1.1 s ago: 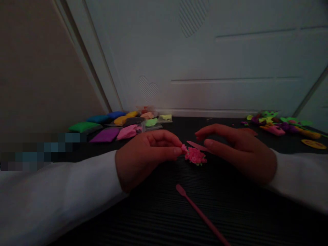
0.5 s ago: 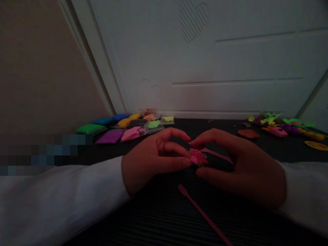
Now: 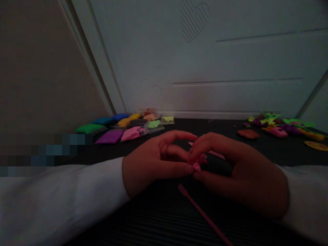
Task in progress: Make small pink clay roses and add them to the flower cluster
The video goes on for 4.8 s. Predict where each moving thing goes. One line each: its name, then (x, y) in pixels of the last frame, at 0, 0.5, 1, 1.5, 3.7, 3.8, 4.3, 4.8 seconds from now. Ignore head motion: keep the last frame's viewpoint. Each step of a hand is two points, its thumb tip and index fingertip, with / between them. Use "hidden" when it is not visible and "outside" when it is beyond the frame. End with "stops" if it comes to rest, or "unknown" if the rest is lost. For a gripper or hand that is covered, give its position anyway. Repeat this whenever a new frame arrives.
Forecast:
pink clay flower cluster: (202, 159) (202, 159) (204, 163) (195, 157) hidden (192, 156) (189, 151) (188, 154)
small pink clay rose: (197, 167) (207, 152) (213, 141) (214, 141) (213, 149) (213, 149) (214, 166) (211, 178)
left hand: (197, 171)/(198, 141) (191, 152)/(191, 145) (207, 160)/(199, 157) (200, 159)/(194, 136) unknown
right hand: (197, 169)/(190, 165) (202, 154)/(203, 154) (207, 144)/(210, 143) (208, 143)/(212, 143) (209, 153)/(210, 152) (210, 152)/(210, 151) (212, 166)/(211, 169) (212, 174)/(209, 180)

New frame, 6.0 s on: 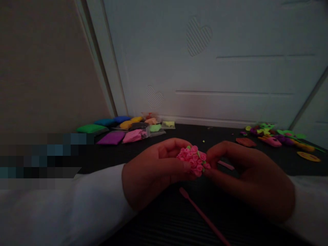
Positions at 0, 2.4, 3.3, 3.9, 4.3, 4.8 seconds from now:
pink clay flower cluster: (192, 161) (185, 157) (191, 159) stops
small pink clay rose: (207, 166) (200, 173) (212, 162) (211, 165) (207, 164) (206, 163)
left hand: (202, 168)/(195, 150) (198, 168)/(193, 148) (216, 167)/(200, 156) (215, 167)/(203, 159) (212, 168)/(201, 159) (212, 176)/(202, 158)
right hand: (205, 166)/(201, 168) (201, 172)/(199, 176) (206, 166)/(205, 167) (198, 165)/(197, 159) (197, 176)/(201, 167) (198, 177)/(202, 166)

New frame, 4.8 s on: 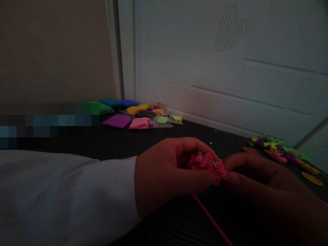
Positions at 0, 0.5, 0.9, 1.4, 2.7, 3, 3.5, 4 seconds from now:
pink clay flower cluster: (208, 168) (208, 170) (210, 173) (214, 182) (215, 185) (214, 184) (200, 163) (198, 163)
small pink clay rose: (224, 175) (224, 177) (225, 179) (229, 187) (230, 192) (229, 191) (212, 162) (210, 163)
pink paddle-tipped sculpting tool: (212, 219) (212, 219) (212, 219) (212, 219) (212, 219) (212, 219) (220, 231) (234, 242)
left hand: (232, 192)/(220, 167) (227, 182)/(218, 170) (244, 190)/(222, 177) (246, 202)/(229, 182) (248, 203)/(232, 183) (252, 205)/(231, 181) (214, 166)/(210, 158) (213, 168)/(207, 159)
right hand: (214, 188)/(220, 177) (215, 177)/(211, 174) (219, 179)/(221, 187) (221, 184)/(225, 193) (220, 191)/(225, 201) (231, 189)/(233, 188) outside/(204, 230) (243, 230)/outside

